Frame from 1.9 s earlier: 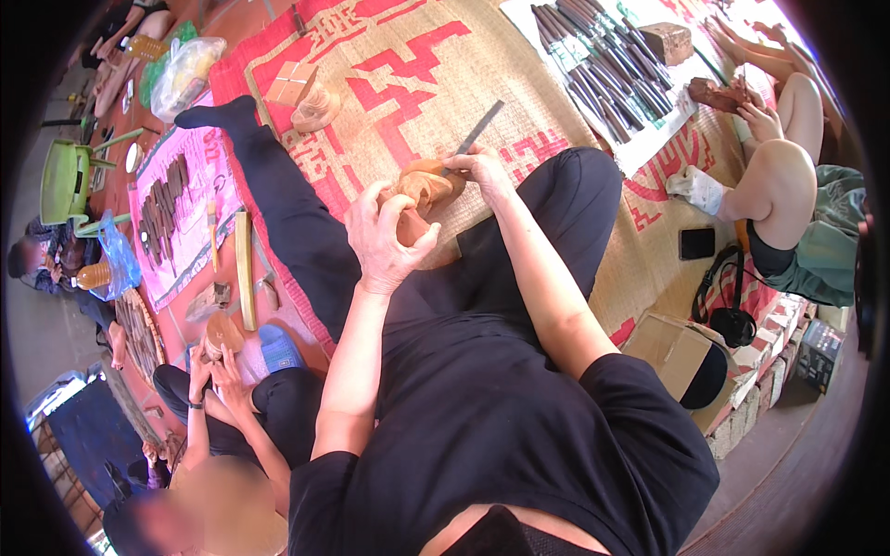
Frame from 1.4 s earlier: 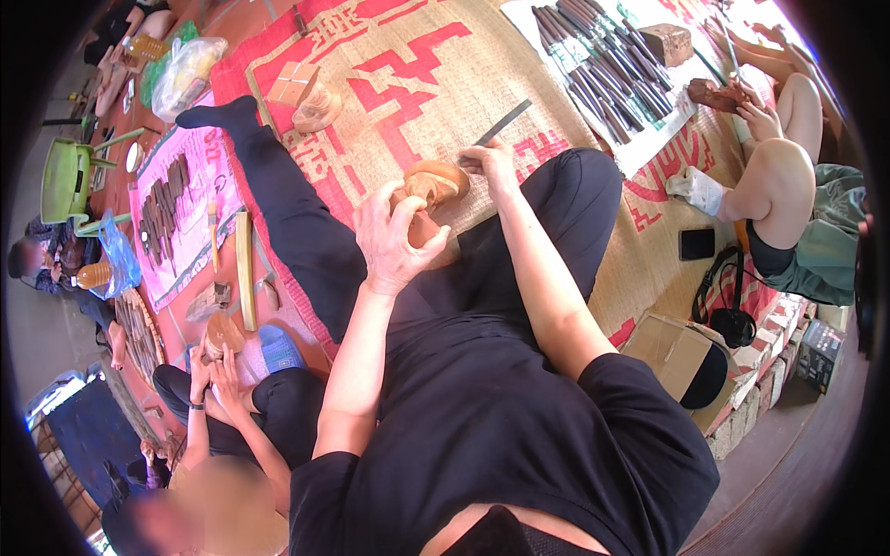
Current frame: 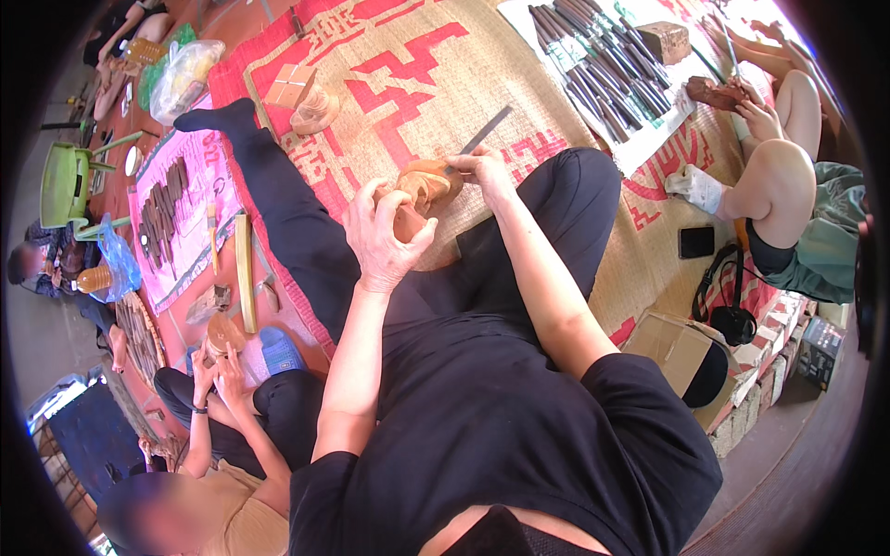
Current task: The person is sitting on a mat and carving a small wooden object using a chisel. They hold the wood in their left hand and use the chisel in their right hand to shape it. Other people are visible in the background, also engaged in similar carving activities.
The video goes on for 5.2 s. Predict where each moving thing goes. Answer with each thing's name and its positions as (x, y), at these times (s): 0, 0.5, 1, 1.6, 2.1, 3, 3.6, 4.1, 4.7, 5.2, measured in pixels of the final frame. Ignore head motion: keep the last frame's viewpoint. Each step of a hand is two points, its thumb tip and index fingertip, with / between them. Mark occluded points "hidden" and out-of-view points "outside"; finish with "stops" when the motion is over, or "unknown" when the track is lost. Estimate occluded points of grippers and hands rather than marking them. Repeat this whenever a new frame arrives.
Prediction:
small wooden carving with round base: (420, 196) (415, 195) (412, 193) (409, 192) stops
flat dark metal chisel: (477, 139) (501, 133) (479, 135) (494, 137) (491, 136) (476, 145) (496, 144) (490, 145) (475, 151) (481, 148)
left hand: (430, 221)/(406, 199) (423, 218)/(398, 197) (416, 216)/(390, 195) (413, 213)/(385, 191) (411, 213)/(384, 192) (411, 209)/(382, 190) (410, 206)/(379, 189) stops

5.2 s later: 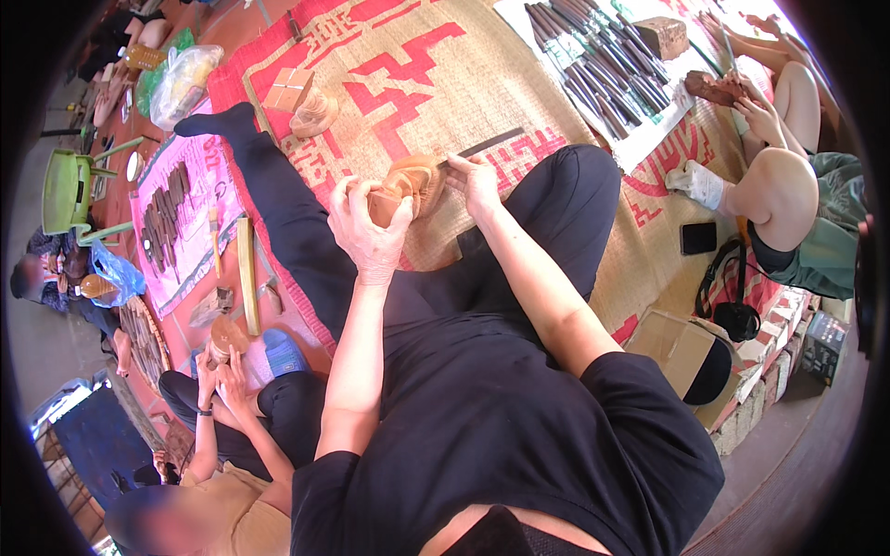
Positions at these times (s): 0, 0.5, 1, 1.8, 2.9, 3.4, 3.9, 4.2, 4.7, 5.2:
small wooden carving with round base: (403, 190) (400, 193) (398, 192) (403, 193) (417, 195) (423, 197) (429, 197) stops
flat dark metal chisel: (480, 147) (497, 146) (475, 142) (471, 139) (475, 134) (474, 135) (494, 129) (471, 130) (491, 128) (467, 129)
left hand: (405, 203)/(375, 187) (400, 207)/(370, 193) (400, 205)/(372, 190) (408, 209)/(378, 192) (428, 219)/(402, 199) (437, 223)/(414, 201) (446, 228)/(425, 204) (448, 228)/(428, 202) (449, 233)/(430, 207) (451, 239)/(431, 214)
right hand: (453, 155)/(461, 160) (465, 146)/(470, 151) (444, 155)/(452, 157) (443, 153)/(447, 155) (447, 150)/(455, 152) (447, 154)/(454, 154) (464, 143)/(470, 144) (444, 151)/(457, 156) (462, 142)/(467, 142) (443, 157)/(451, 158)

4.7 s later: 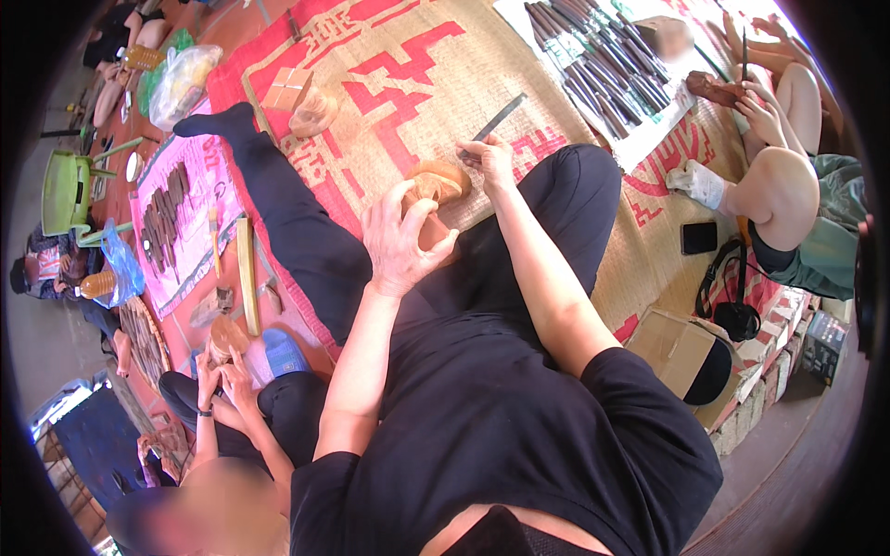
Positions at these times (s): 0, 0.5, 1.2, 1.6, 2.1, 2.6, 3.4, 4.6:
small wooden carving with round base: (432, 199) (432, 200) (419, 212) (423, 209) (412, 195) (409, 204) stops
flat dark metal chisel: (491, 126) (467, 128) (478, 127) (490, 142) (484, 143) (475, 143) (467, 144) (475, 130)
left hand: (449, 233)/(430, 206) (451, 239)/(431, 214) (404, 235)/(359, 197) (422, 222)/(374, 191) (413, 223)/(381, 185) (419, 233)/(386, 213) stops
right hand: (462, 140)/(467, 141) (443, 155)/(452, 157) (451, 148)/(458, 148) (454, 149)/(459, 145) (450, 155)/(456, 153) (440, 165)/(443, 164) (437, 169)/(436, 166) (441, 151)/(440, 149)

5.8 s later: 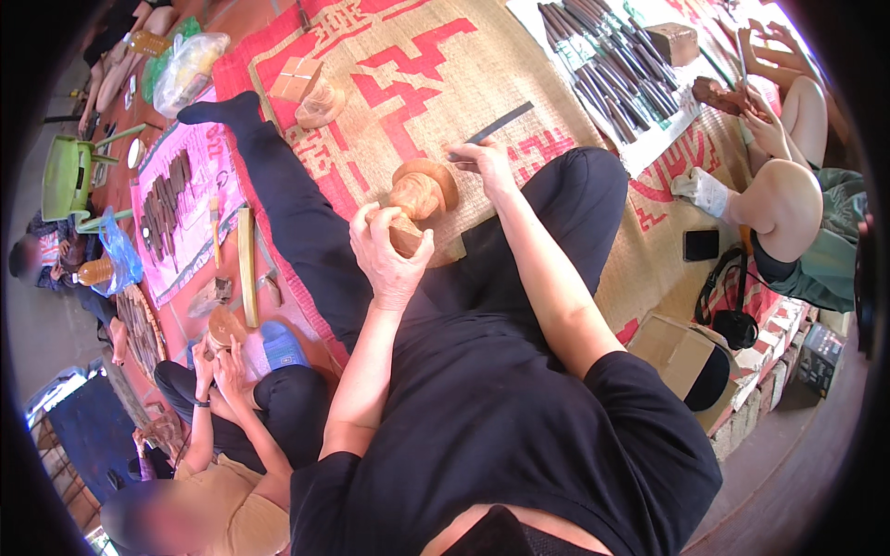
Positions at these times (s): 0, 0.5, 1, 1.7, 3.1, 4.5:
small wooden carving with round base: (417, 203) (418, 202) (419, 200) (412, 189) (397, 192) (397, 188)
flat dark metal chisel: (491, 129) (480, 142) (504, 143) (495, 138) (503, 140) (488, 128)
left hand: (427, 233)/(398, 210) (428, 231)/(399, 208) (428, 230)/(400, 207) (410, 210)/(379, 187) (390, 204)/(357, 192) (401, 194)/(360, 183)

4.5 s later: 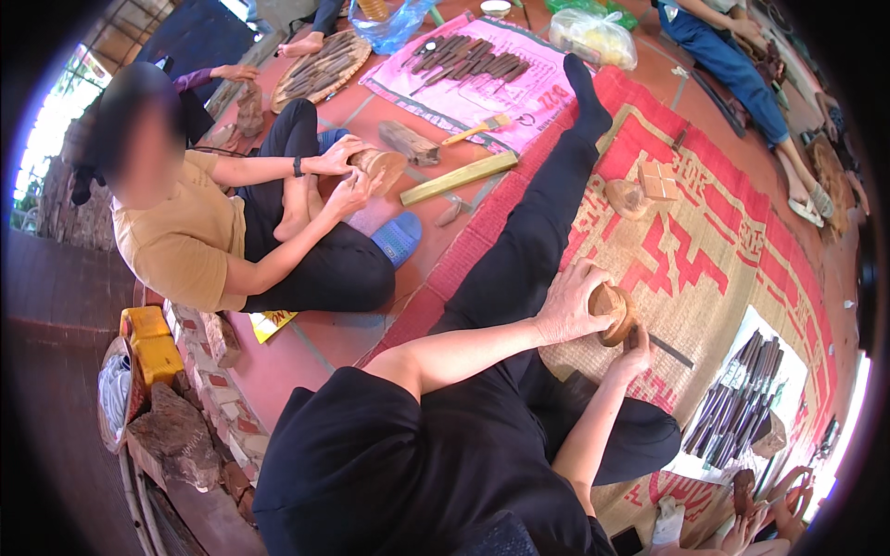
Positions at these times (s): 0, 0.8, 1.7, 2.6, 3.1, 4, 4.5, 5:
left hand: (608, 316)/(605, 279) (611, 311)/(605, 275) (613, 305)/(604, 268) (614, 306)/(604, 269) (614, 311)/(607, 274) (615, 319)/(613, 282) (615, 321)/(615, 284) (616, 328)/(618, 294)

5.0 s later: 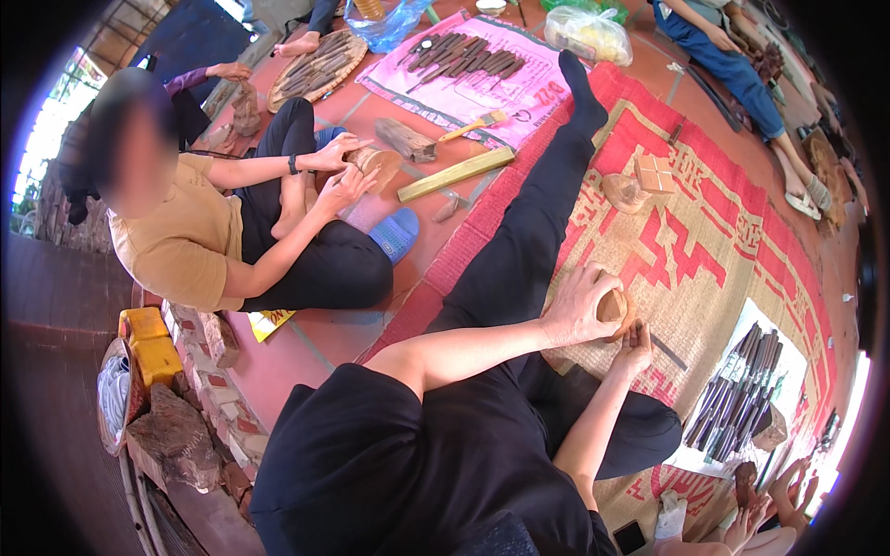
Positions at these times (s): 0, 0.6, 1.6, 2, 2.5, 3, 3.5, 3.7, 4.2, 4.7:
small wooden carving with round base: (612, 309) (612, 312) (609, 318) (604, 319) (601, 319) (603, 321) (595, 320) (593, 319) (586, 316) (603, 314)
left hand: (614, 320)/(616, 286) (612, 326)/(616, 292) (604, 340)/(617, 307) (600, 343)/(616, 311) (597, 345)/(611, 313) (599, 347)/(616, 314) (588, 350)/(604, 290) (591, 354)/(598, 285) (575, 322)/(553, 263) (586, 312)/(584, 301)

